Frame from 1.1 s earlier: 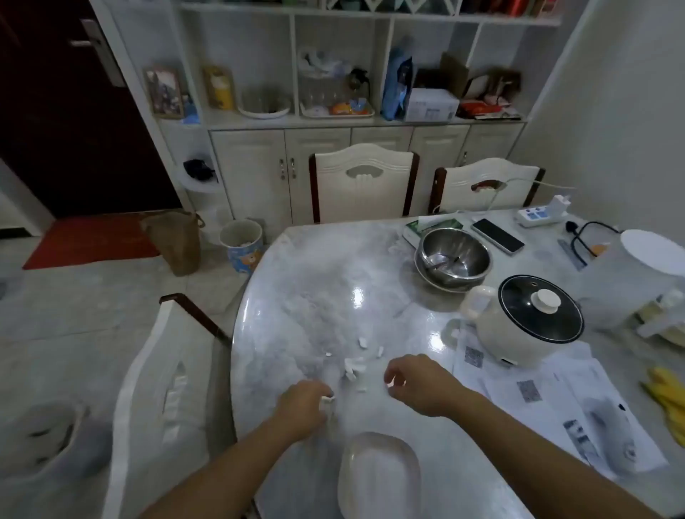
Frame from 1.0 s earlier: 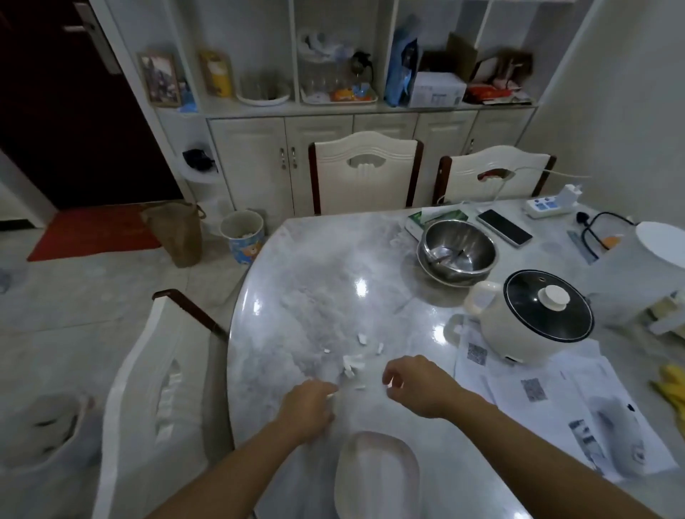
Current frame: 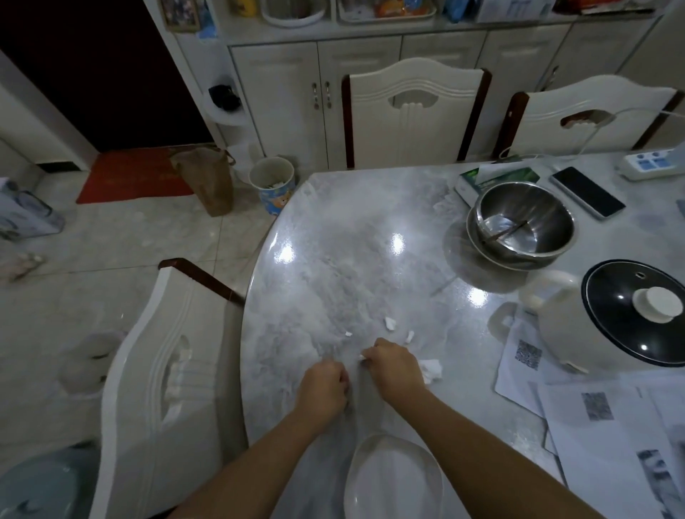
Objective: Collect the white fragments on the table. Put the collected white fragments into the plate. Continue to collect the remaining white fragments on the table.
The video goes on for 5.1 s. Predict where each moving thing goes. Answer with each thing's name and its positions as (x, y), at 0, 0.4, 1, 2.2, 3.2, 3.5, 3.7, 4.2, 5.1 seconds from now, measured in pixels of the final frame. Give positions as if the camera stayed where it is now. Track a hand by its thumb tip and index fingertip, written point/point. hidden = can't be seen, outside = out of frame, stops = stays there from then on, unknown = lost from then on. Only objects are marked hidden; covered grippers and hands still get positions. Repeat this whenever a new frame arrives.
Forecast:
bunch of white fragments: (363, 357) (395, 381) outside hidden hidden hidden hidden hidden hidden
tiny white fragment: (348, 334) (348, 334) (348, 334) (349, 333) (369, 346) (375, 351) (376, 351) (376, 349) hidden
left hand: (340, 386)/(345, 387) (342, 392)/(345, 396) (367, 474)/(375, 458) (346, 375)/(352, 333) (369, 379)/(375, 346) (382, 379)/(382, 377) (382, 379)/(380, 381) (374, 351)/(375, 348) (390, 322)/(392, 325)
right hand: (368, 362)/(364, 360) (389, 379)/(392, 378) outside (410, 368)/(416, 340) (410, 336)/(406, 340) (417, 340)/(411, 344) stops

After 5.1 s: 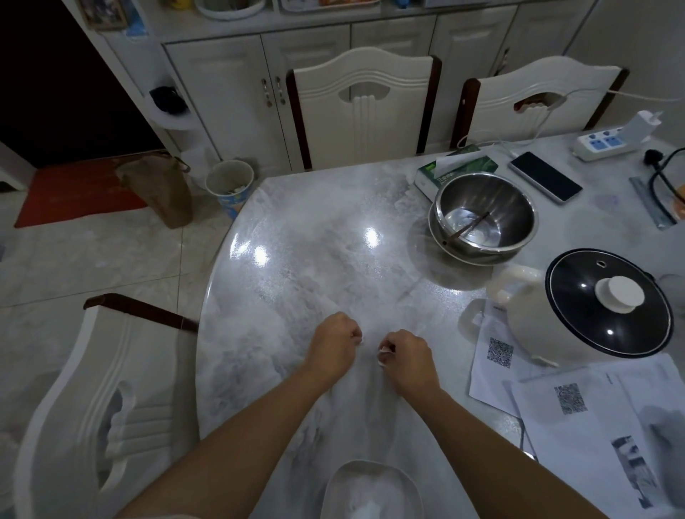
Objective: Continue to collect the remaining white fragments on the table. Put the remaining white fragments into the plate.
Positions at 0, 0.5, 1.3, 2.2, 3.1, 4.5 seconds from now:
narrow white fragment: (382, 352) (381, 353) (382, 352) (384, 351) (393, 433) hidden
left hand: (356, 338)/(358, 340) (358, 342)/(367, 325) (359, 337)/(366, 322) (369, 308)/(371, 309) (286, 422)/(291, 432) outside
right hand: (387, 354)/(381, 355) (388, 353)/(381, 355) (387, 353)/(380, 355) (391, 354)/(383, 354) (395, 430)/(389, 434) outside

